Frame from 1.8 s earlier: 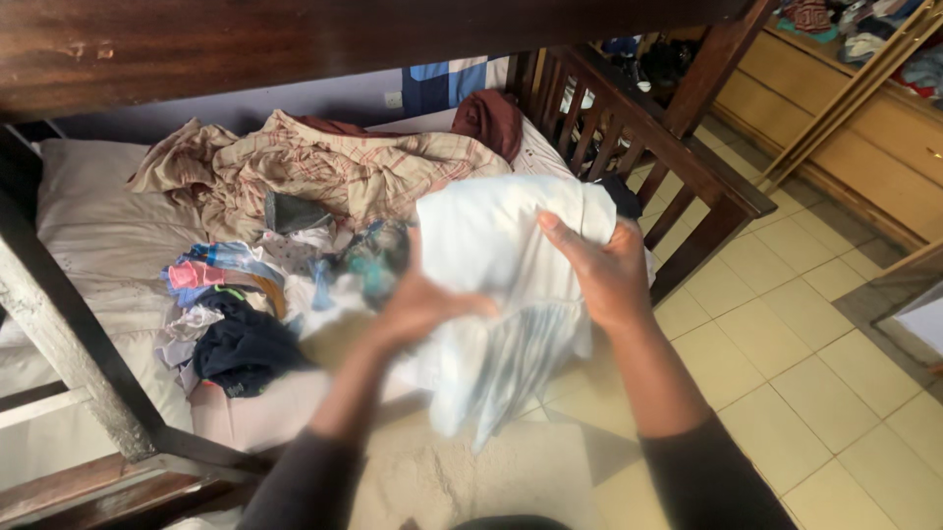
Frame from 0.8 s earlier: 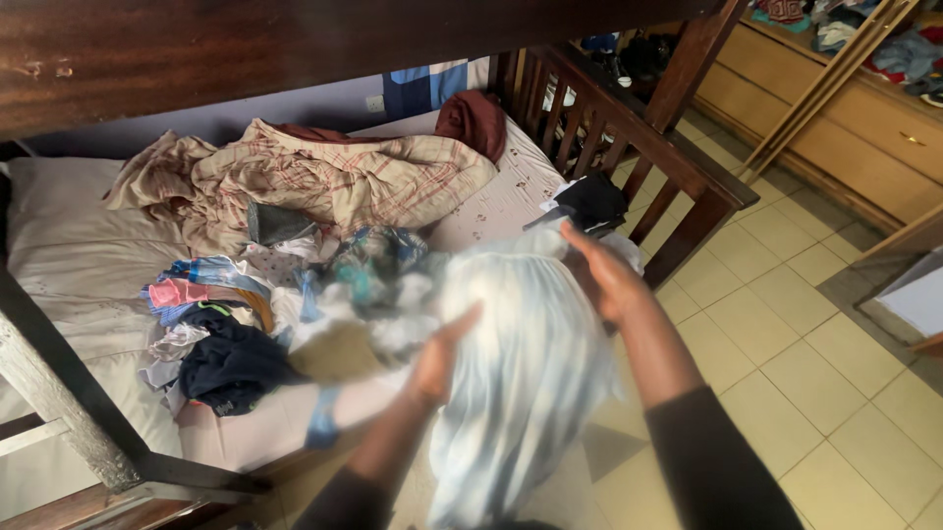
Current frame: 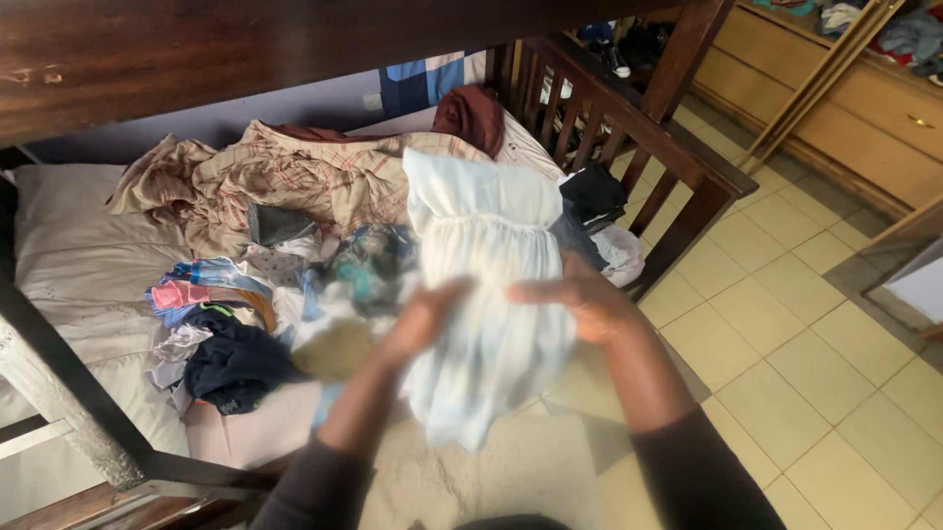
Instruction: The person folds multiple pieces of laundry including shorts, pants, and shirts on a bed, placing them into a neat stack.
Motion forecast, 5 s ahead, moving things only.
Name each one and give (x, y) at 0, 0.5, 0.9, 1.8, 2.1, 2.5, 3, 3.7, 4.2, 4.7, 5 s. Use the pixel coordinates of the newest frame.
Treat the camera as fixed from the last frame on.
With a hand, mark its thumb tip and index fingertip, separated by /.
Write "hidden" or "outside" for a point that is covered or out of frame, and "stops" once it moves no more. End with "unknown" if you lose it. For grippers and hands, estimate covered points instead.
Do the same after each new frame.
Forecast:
pale blue and white dress: (486, 294) (475, 333) (484, 333) (493, 322) (492, 332) (485, 342) (501, 337) (505, 340) (496, 324) (490, 312) (495, 326)
left hand: (450, 288)/(475, 278) (406, 220)/(402, 175) (396, 266)/(470, 266) (454, 281)/(476, 288) (451, 279)/(473, 286) (442, 267)/(480, 285) (481, 332)/(461, 302) (491, 338)/(462, 300) (469, 316)/(476, 311) (465, 288)/(471, 290) (459, 270)/(478, 274)
right hand: (522, 295)/(496, 266) (517, 305)/(501, 249) (546, 206)/(535, 196) (557, 360)/(526, 325) (507, 348)/(517, 296) (531, 314)/(526, 285) (536, 301)/(533, 286) (550, 261)/(542, 264) (530, 312)/(531, 294) (561, 302)/(556, 282) (531, 340)/(532, 289)

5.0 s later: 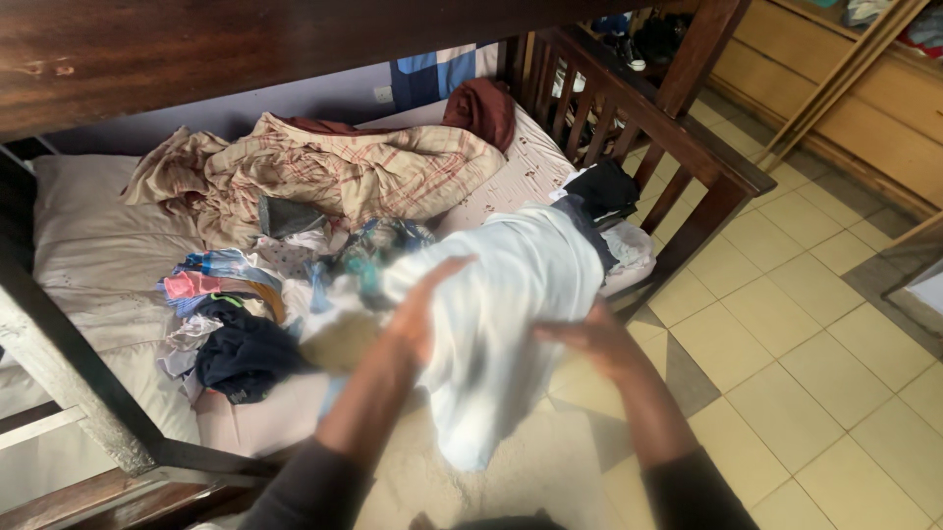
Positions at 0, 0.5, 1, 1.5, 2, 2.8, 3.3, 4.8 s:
pale blue and white dress: (501, 317) (494, 332) (505, 345) (523, 327) (509, 338) (536, 329) (521, 342) (588, 228)
left hand: (464, 260)/(485, 263) (446, 239)/(488, 254) (506, 314)/(488, 307) (510, 296)/(487, 261) (488, 310)/(501, 307) (508, 318)/(517, 319) (490, 323)/(496, 317) (607, 198)/(598, 170)
right hand: (538, 331)/(540, 280) (556, 297)/(544, 277) (571, 302)/(551, 298) (585, 270)/(563, 269) (583, 262)/(552, 265) (600, 284)/(552, 284) (607, 277)/(571, 277) (631, 181)/(620, 192)

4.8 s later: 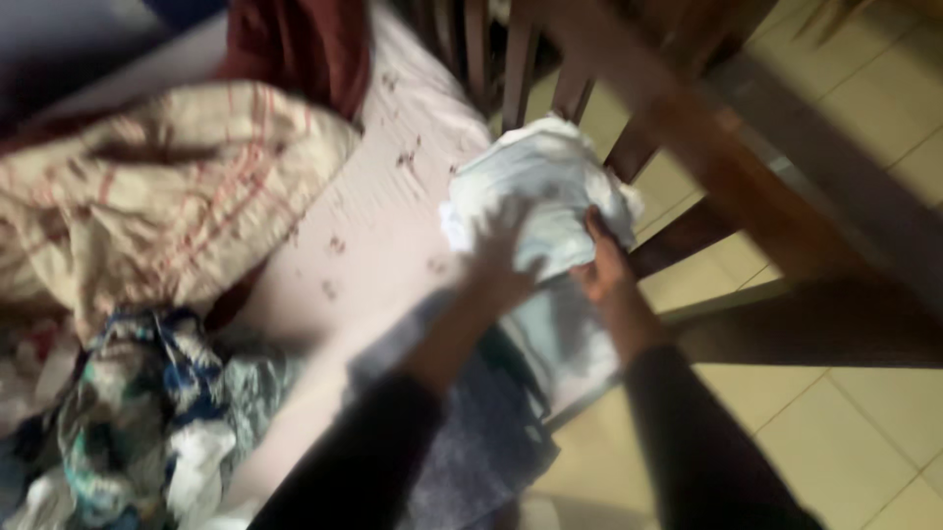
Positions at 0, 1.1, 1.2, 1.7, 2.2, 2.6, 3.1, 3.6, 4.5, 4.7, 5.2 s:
pale blue and white dress: (539, 199) (601, 153) stops
left hand: (545, 258)/(522, 197) (340, 489)/(313, 459) outside/(287, 524) outside outside outside outside outside outside outside outside
right hand: (595, 205)/(575, 207) (283, 429)/(283, 411) (234, 495)/(234, 464) outside/(258, 509) outside outside outside outside outside outside outside

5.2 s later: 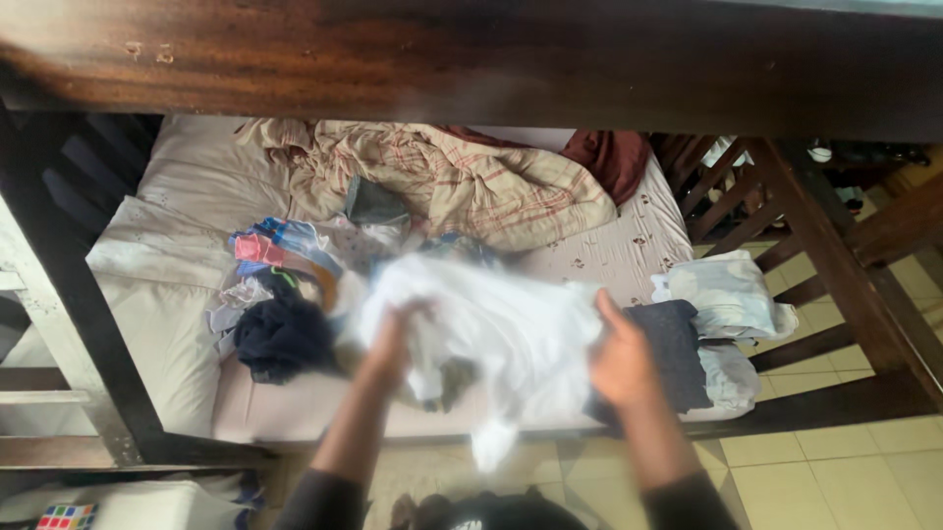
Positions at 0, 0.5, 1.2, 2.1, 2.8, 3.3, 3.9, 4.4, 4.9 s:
white shirt: (494, 336) (492, 348) (475, 347) (498, 320) (511, 319) (498, 320) (522, 326) (511, 333) (515, 339)
left hand: (395, 301)/(431, 301) (495, 325)/(500, 337) (429, 303)/(444, 309) (408, 304)/(404, 308) (384, 287)/(379, 291) (424, 284)/(431, 308) (485, 303)/(482, 290) (512, 342)/(500, 314) (501, 339)/(487, 310)
right hand: (592, 312)/(576, 303) (555, 321)/(550, 321) (588, 337)/(565, 330) (673, 282)/(660, 269) (693, 296)/(681, 280) (620, 303)/(608, 303) (568, 295)/(571, 267) (585, 284)/(575, 261) (574, 315)/(579, 281)

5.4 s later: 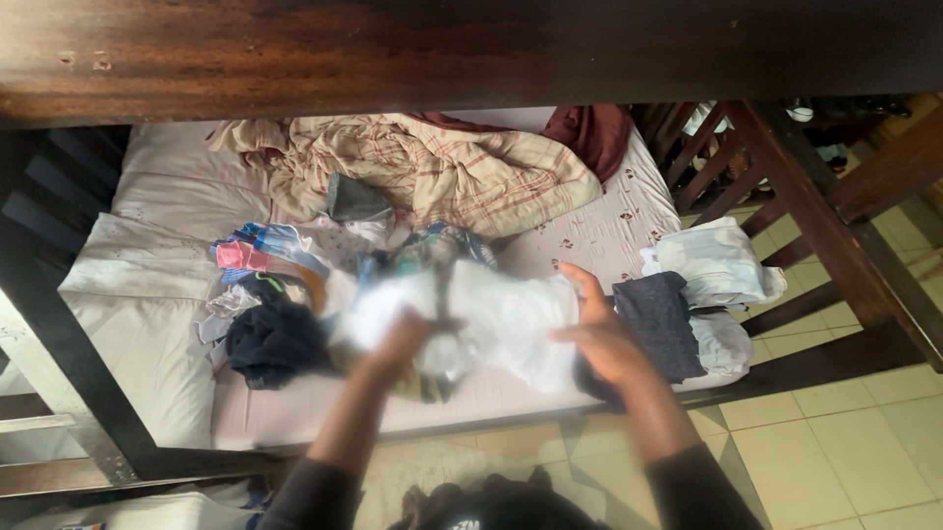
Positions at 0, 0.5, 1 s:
white shirt: (479, 324) (496, 334) (528, 357)
left hand: (463, 326)/(449, 334) (475, 332)/(452, 322) (499, 311)/(455, 295)
right hand: (554, 334)/(563, 268) (569, 324)/(565, 301) (585, 385)/(559, 356)

